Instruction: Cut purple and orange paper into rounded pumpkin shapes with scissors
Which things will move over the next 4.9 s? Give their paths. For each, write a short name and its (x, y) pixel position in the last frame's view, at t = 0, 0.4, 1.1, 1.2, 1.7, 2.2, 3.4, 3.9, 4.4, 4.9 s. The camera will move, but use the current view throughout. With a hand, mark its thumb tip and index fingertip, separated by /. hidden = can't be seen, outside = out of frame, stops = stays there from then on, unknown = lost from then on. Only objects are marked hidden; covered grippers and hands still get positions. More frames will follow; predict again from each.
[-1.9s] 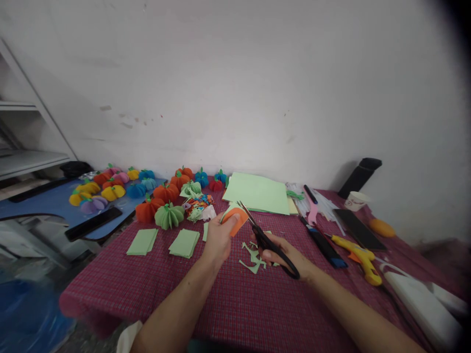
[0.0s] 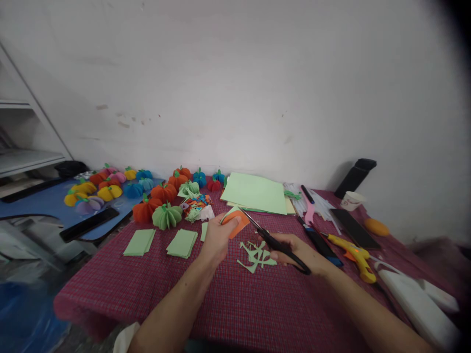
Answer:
black-handled scissors: (268, 237) (269, 238) (266, 237) (266, 237) (268, 238) (277, 239) (275, 242) (277, 242) (281, 243) (286, 245)
rounded orange paper template: (237, 223) (239, 224) (239, 225) (239, 225) (239, 226) (243, 228) (247, 233) (248, 234) (249, 238) (251, 240)
folded light green paper piece: (233, 212) (235, 214) (236, 213) (236, 213) (237, 214) (242, 217) (246, 223) (247, 223) (249, 228) (252, 231)
left hand: (239, 219)/(240, 216) (242, 221)/(243, 219) (244, 222)/(244, 221) (244, 222)/(244, 221) (245, 222)/(245, 223) (247, 226)/(245, 228) (251, 233)/(252, 233) (251, 234)/(252, 234) (253, 239)/(256, 238) (254, 242)/(256, 242)
right hand: (271, 256)/(259, 243) (271, 257)/(258, 242) (268, 255)/(259, 247) (267, 256)/(259, 246) (269, 256)/(261, 249) (280, 257)/(264, 241) (281, 260)/(269, 251) (283, 259)/(274, 255) (291, 262)/(283, 258) (297, 263)/(291, 260)

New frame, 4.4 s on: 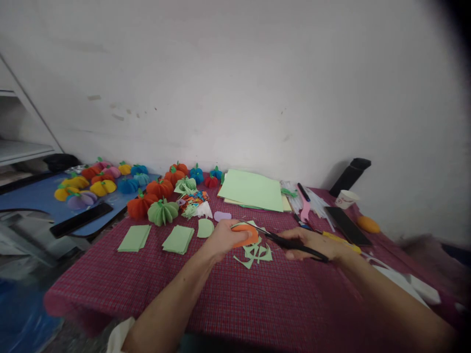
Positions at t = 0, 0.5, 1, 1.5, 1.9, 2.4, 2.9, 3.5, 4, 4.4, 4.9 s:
black-handled scissors: (278, 239) (283, 241) (285, 241) (297, 239) (270, 220) (260, 226) (274, 205) (263, 210) (264, 209) (281, 243) (278, 253)
rounded orange paper template: (247, 234) (248, 237) (248, 240) (247, 239) (249, 240) (247, 240) (249, 213) (240, 217) (237, 215) (233, 214) (233, 214)
folded light green paper piece: (247, 225) (249, 227) (251, 230) (250, 229) (251, 232) (248, 233) (243, 205) (241, 207) (239, 206) stops
left hand: (251, 235)/(253, 234) (251, 238)/(253, 239) (251, 242)/(252, 241) (251, 240)/(250, 242) (252, 241)/(248, 244) (252, 243)/(246, 246) (239, 211)/(246, 208) (241, 214)/(243, 219) (237, 212)/(240, 214) (233, 210)/(235, 210) (233, 211)/(235, 212)
right hand: (288, 258)/(279, 254) (293, 259)/(287, 256) (296, 260)/(280, 251) (305, 255)/(287, 242) (262, 243)/(262, 222) (256, 243)/(253, 223) (261, 216)/(265, 204) (250, 220)/(256, 211) (253, 219)/(256, 208) (290, 264)/(272, 251) (282, 270)/(272, 264)

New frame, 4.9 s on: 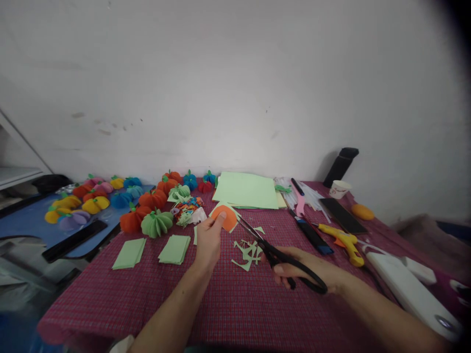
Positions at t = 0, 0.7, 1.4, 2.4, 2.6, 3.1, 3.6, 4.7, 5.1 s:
black-handled scissors: (271, 253) (271, 253) (256, 242) (252, 238) (253, 237) (256, 238) (258, 238) (269, 241) (270, 242)
rounded orange paper template: (225, 218) (225, 218) (232, 222) (231, 223) (232, 224) (232, 224) (233, 224) (237, 229) (240, 231)
folded light green paper piece: (228, 210) (226, 208) (229, 211) (228, 210) (228, 210) (228, 210) (229, 210) (237, 215) (241, 217)
left hand: (224, 215)/(227, 216) (225, 215)/(227, 215) (231, 219)/(234, 221) (231, 219)/(234, 221) (232, 219)/(235, 220) (233, 219)/(235, 220) (233, 219)/(236, 220) (239, 223)/(243, 225) (242, 225)/(246, 228)
right hand: (275, 270)/(266, 264) (276, 272)/(267, 267) (253, 256)/(248, 248) (251, 253)/(245, 244) (252, 252)/(247, 246) (254, 252)/(249, 248) (257, 252)/(251, 248) (271, 256)/(262, 249) (271, 258)/(263, 251)

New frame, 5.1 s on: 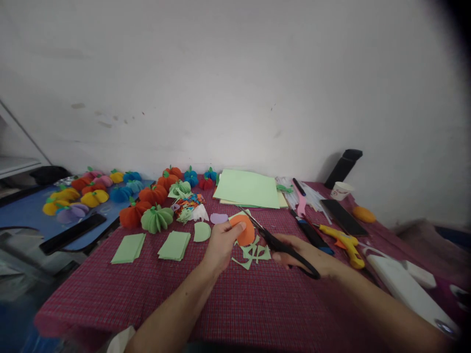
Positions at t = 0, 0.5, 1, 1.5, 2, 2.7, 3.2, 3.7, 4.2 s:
black-handled scissors: (272, 241) (267, 238) (268, 238) (278, 239) (281, 239) (288, 239) (294, 249) (294, 248) (289, 251)
rounded orange paper template: (243, 229) (244, 231) (244, 231) (248, 235) (250, 238) (251, 241) (259, 257) stops
folded light green paper piece: (244, 215) (244, 216) (245, 216) (249, 220) (250, 223) (251, 226) (259, 242) (260, 240) (256, 239)
left hand: (245, 224)/(249, 226) (247, 225)/(250, 227) (247, 226)/(251, 227) (251, 230)/(255, 230) (254, 232)/(258, 237) (255, 235)/(259, 242) (265, 252)/(262, 262) (266, 254)/(264, 263) (264, 253)/(263, 259)
right hand: (274, 258)/(265, 250) (269, 255)/(263, 251) (270, 254)/(261, 247) (280, 255)/(272, 251) (285, 255)/(279, 255) (295, 257)/(281, 250) (308, 270)/(278, 242) (304, 272)/(277, 248) (298, 272)/(281, 260)

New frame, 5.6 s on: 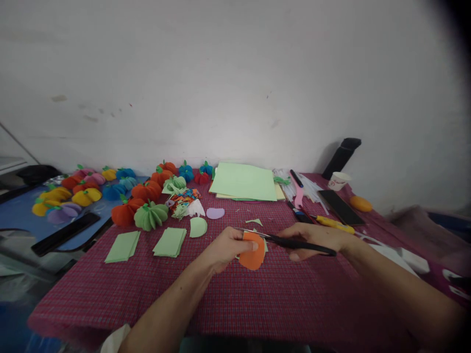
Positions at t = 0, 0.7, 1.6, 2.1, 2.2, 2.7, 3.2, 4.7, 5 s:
black-handled scissors: hidden (286, 242) (264, 233) (270, 239) stops
rounded orange paper template: (252, 251) (253, 255) (245, 230) (235, 221) (238, 218) (244, 212) (243, 213) (248, 210) (244, 214)
folded light green paper piece: (251, 232) (251, 237) hidden hidden hidden hidden hidden (225, 207) (221, 205)
left hand: (260, 247)/(260, 252) (261, 254)/(261, 256) (248, 225)/(252, 229) (238, 217)/(242, 215) (230, 210)/(235, 207) (239, 216)/(242, 213) (236, 215)/(241, 215) (224, 209)/(222, 210) (219, 206)/(218, 210)

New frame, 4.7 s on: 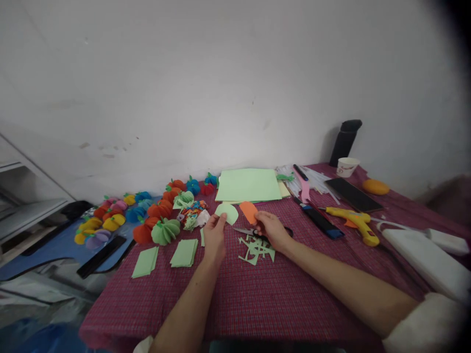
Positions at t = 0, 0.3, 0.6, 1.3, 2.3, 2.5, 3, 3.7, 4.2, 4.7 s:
black-handled scissors: (261, 233) (261, 233) (261, 233) (261, 233) (261, 233) (261, 233) (259, 235) (282, 221) (288, 232) (278, 243)
rounded orange paper template: (249, 213) (247, 217) (246, 218) (244, 222) (231, 244) (229, 266) (232, 269) stops
folded light green paper piece: (227, 213) (222, 212) (197, 219) (204, 234) (208, 234) (208, 235) (206, 236) stops
left hand: (225, 215)/(224, 217) (220, 213)/(220, 217) (194, 220)/(189, 216) (197, 234)/(195, 233) (208, 225)/(204, 217) (218, 221)/(217, 215) (219, 223)/(220, 218) (249, 269)/(247, 241) (246, 241)/(244, 231) (231, 240)/(236, 244)
right hand: (254, 216)/(256, 222) (254, 217)/(255, 226) (253, 219)/(254, 228) (251, 222)/(254, 232) (242, 242)/(241, 249) (235, 263)/(238, 266) (259, 240)/(255, 228) (285, 222)/(273, 218) (295, 233)/(278, 229) (290, 245)/(274, 243)

